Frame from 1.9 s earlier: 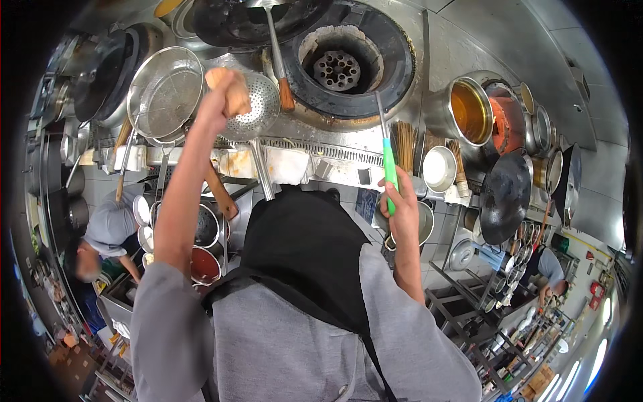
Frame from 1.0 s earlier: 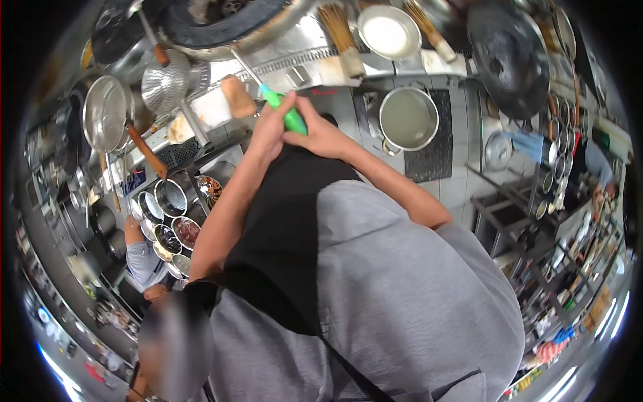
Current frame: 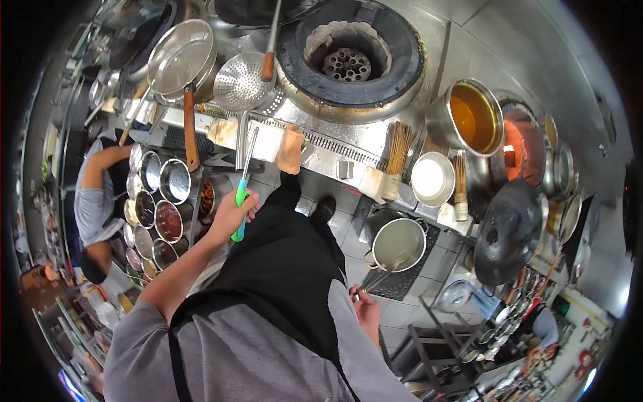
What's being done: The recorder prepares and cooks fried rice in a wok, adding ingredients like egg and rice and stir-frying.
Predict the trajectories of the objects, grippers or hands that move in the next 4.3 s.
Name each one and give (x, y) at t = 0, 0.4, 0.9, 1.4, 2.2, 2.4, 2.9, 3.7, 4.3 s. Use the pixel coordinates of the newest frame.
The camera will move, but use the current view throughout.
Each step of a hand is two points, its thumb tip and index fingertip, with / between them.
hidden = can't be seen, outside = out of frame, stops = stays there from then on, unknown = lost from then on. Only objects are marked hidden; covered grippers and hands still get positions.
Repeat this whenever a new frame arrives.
green long-neck lighter: (242, 191) (226, 180) (198, 168) (192, 164) (257, 152) (265, 186) (313, 184) (353, 178) (369, 76)
metal tongs: (373, 280) (400, 99) (354, 61) (365, 53) (363, 272) (366, 265) hidden hidden hidden
left hand: (256, 194)/(254, 197) (244, 185)/(244, 189) (215, 175)/(213, 179) (210, 171)/(208, 174) (256, 159)/(262, 160) (265, 169)/(279, 179) (314, 171)/(328, 173) (330, 172)/(339, 172) (304, 151)/(289, 138)
right hand: (368, 290)/(363, 283) (414, 127)/(428, 126) (365, 62)/(372, 60) (375, 58)/(387, 58) (367, 284)/(371, 285) (370, 276)/(371, 276) (309, 218)/(327, 188) (365, 192)/(352, 185) (375, 85)/(384, 81)

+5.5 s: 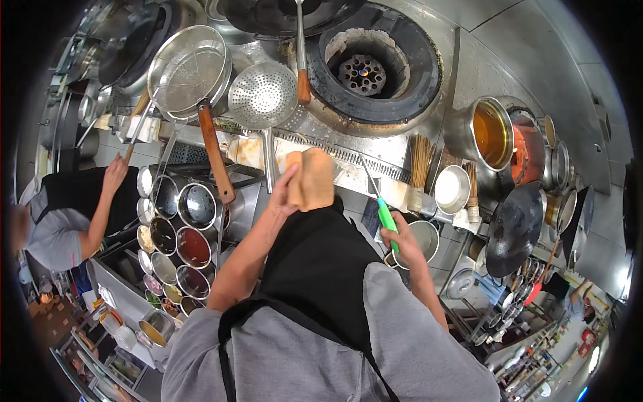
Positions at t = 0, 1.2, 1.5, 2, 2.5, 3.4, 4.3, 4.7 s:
green long-neck lighter: (384, 210) (225, 395) outside outside stops
folded orange cloth: (311, 180) outside outside outside (241, 337) (272, 47) (247, 71) (295, 100)
black wok with loop handles: (291, 14) (291, 14) (291, 14) (291, 14) (291, 14) outside (310, 12) (375, 61)
steel ladle with wooden handle: (300, 45) (300, 45) (300, 45) (300, 45) (300, 45) (303, 25) (368, 92) (423, 135)
left hand: (299, 165)/(312, 159) outside/(260, 394) outside outside (209, 348)/(209, 316) (262, 25)/(278, 32) (252, 57)/(244, 65) (305, 83)/(302, 94)
right hand: (382, 228)/(384, 218) (229, 376)/(218, 376) outside outside (252, 353)/(244, 343) (311, 74)/(316, 79) (350, 163)/(350, 150) (376, 196)/(379, 185)

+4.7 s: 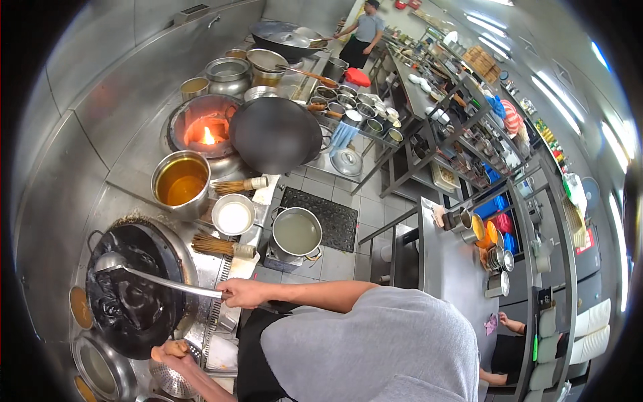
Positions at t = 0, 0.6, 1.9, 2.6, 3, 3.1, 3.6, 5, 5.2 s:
folded orange cloth: (173, 351) (183, 351) (234, 349) (221, 319) (225, 291) (231, 311) (245, 356) (162, 332) (166, 333)
black wok with loop handles: (134, 289) (135, 276) (135, 281) (135, 281) (135, 281) (135, 281) (135, 281) (124, 285) (127, 288)
steel ladle with wooden handle: (171, 283) (274, 263) (218, 348) stops
left hand: (159, 343)/(167, 345) (162, 340)/(174, 338) (225, 332)/(231, 335) (212, 314)/(201, 307) (199, 300)/(206, 285) (212, 301)/(213, 287) (226, 350)/(231, 341) (152, 316)/(161, 312) (157, 316)/(167, 309)
right hand: (231, 303)/(223, 301) (318, 269)/(315, 265) (258, 288)/(253, 287) (242, 312)/(227, 299) (238, 289)/(227, 276) (237, 299)/(221, 292) (235, 263)/(231, 258) (163, 313)/(159, 307) (163, 312)/(159, 307)

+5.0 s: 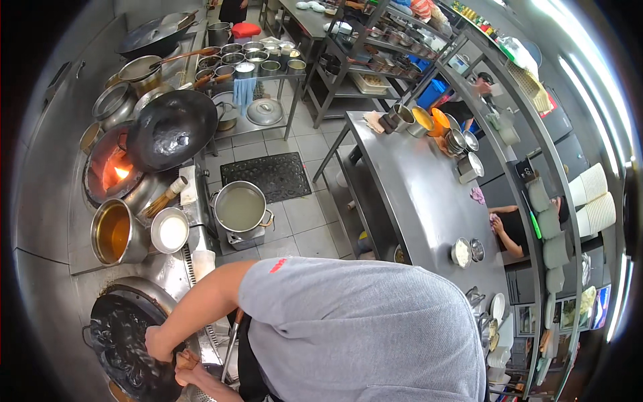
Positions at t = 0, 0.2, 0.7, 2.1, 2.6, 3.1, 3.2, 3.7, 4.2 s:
folded orange cloth: (186, 366) (189, 365) (191, 350) (243, 362) (240, 357) (181, 338) (183, 343) (184, 339) (203, 365)
black wok with loop handles: (136, 347) (140, 348) (140, 352) (140, 345) (140, 345) (135, 338) (137, 347) (137, 340) (152, 356)
bamboo wok brush: hidden hidden (161, 377) (112, 324) (160, 389) (137, 378) (153, 390) (122, 361) (149, 327)
left hand: (171, 358)/(175, 349) (174, 355)/(177, 344) (179, 346)/(181, 344) (232, 366)/(228, 356) (224, 361)/(226, 352) (173, 340)/(177, 338) (174, 343)/(177, 341) (178, 343)/(182, 342) (191, 367)/(194, 368)
right hand: (168, 352)/(164, 349) (168, 351)/(164, 348) (162, 363)/(161, 360) (117, 310)/(114, 308) (162, 372)/(155, 365) (145, 366)/(142, 360) (155, 370)/(153, 365) (125, 348)/(120, 343) (151, 305)/(145, 308)

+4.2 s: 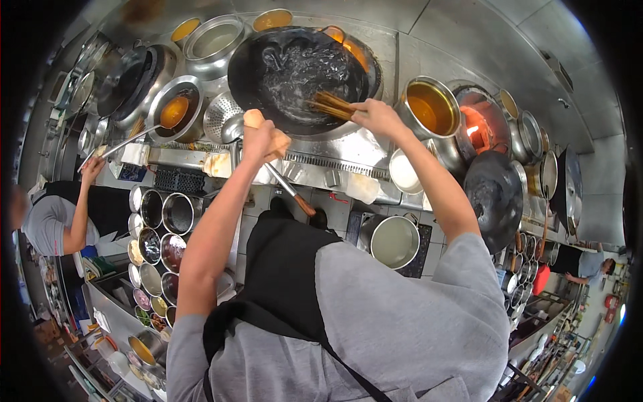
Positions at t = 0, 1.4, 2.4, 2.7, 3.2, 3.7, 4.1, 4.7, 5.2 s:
folded orange cloth: (267, 134) (340, 74) (287, 134) (200, 172) (168, 184) (237, 195) (257, 160) (286, 171) (342, 166)
black wok with loop handles: (297, 80) (346, 28) (311, 74) (317, 72) stops
steel ladle with wooden handle: (273, 173) (273, 173) (266, 160) (248, 71) (234, 53) (289, 77) (295, 126) (275, 182) (270, 172)
bamboo wok brush: (339, 107) (375, 94) (366, 152) stops
left hand: (271, 120)/(269, 122) (344, 88)/(312, 71) (290, 120)/(297, 128) (196, 163)/(217, 153) (171, 170)/(180, 161) (247, 185)/(249, 179) (271, 155)/(278, 148) (294, 158)/(294, 148) (319, 125)/(329, 129)
right hand: (353, 116)/(351, 106) (365, 94)/(365, 88) (298, 199)/(299, 195) (258, 102)/(258, 106) (236, 53)/(232, 55) (295, 100)/(293, 101) (322, 186)/(324, 174) (291, 199)/(294, 197) (369, 163)/(371, 154)

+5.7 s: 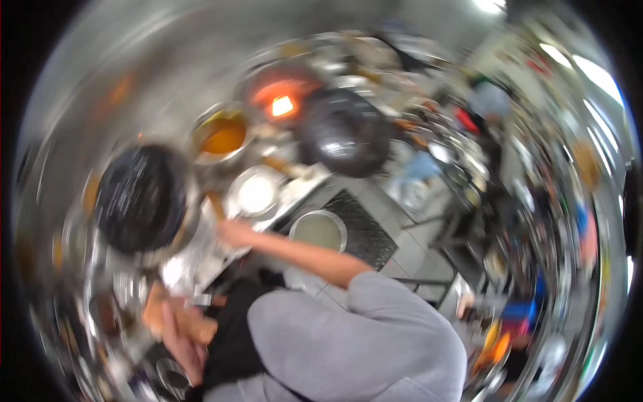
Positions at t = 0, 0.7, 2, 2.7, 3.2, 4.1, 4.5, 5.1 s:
folded orange cloth: (179, 316) (190, 344) (281, 372) (249, 368) (254, 364) (242, 368) (183, 302) (175, 242)
bamboo wok brush: (220, 213) (239, 201) (148, 181) (136, 196) (147, 167) (118, 201) (117, 204) (134, 200)
left hand: (165, 304)/(179, 295) (180, 333)/(177, 332) (271, 366)/(271, 372) (247, 360)/(246, 368) (252, 355)/(250, 361) (240, 359)/(236, 368) (164, 297)/(175, 295) (166, 235)/(170, 244)
right hand: (219, 237)/(217, 228) (229, 214)/(228, 218) (142, 200)/(144, 190) (137, 199)/(137, 196) (145, 174)/(143, 170) (123, 214)/(127, 206) (118, 219)/(122, 212) (131, 208)/(135, 202)

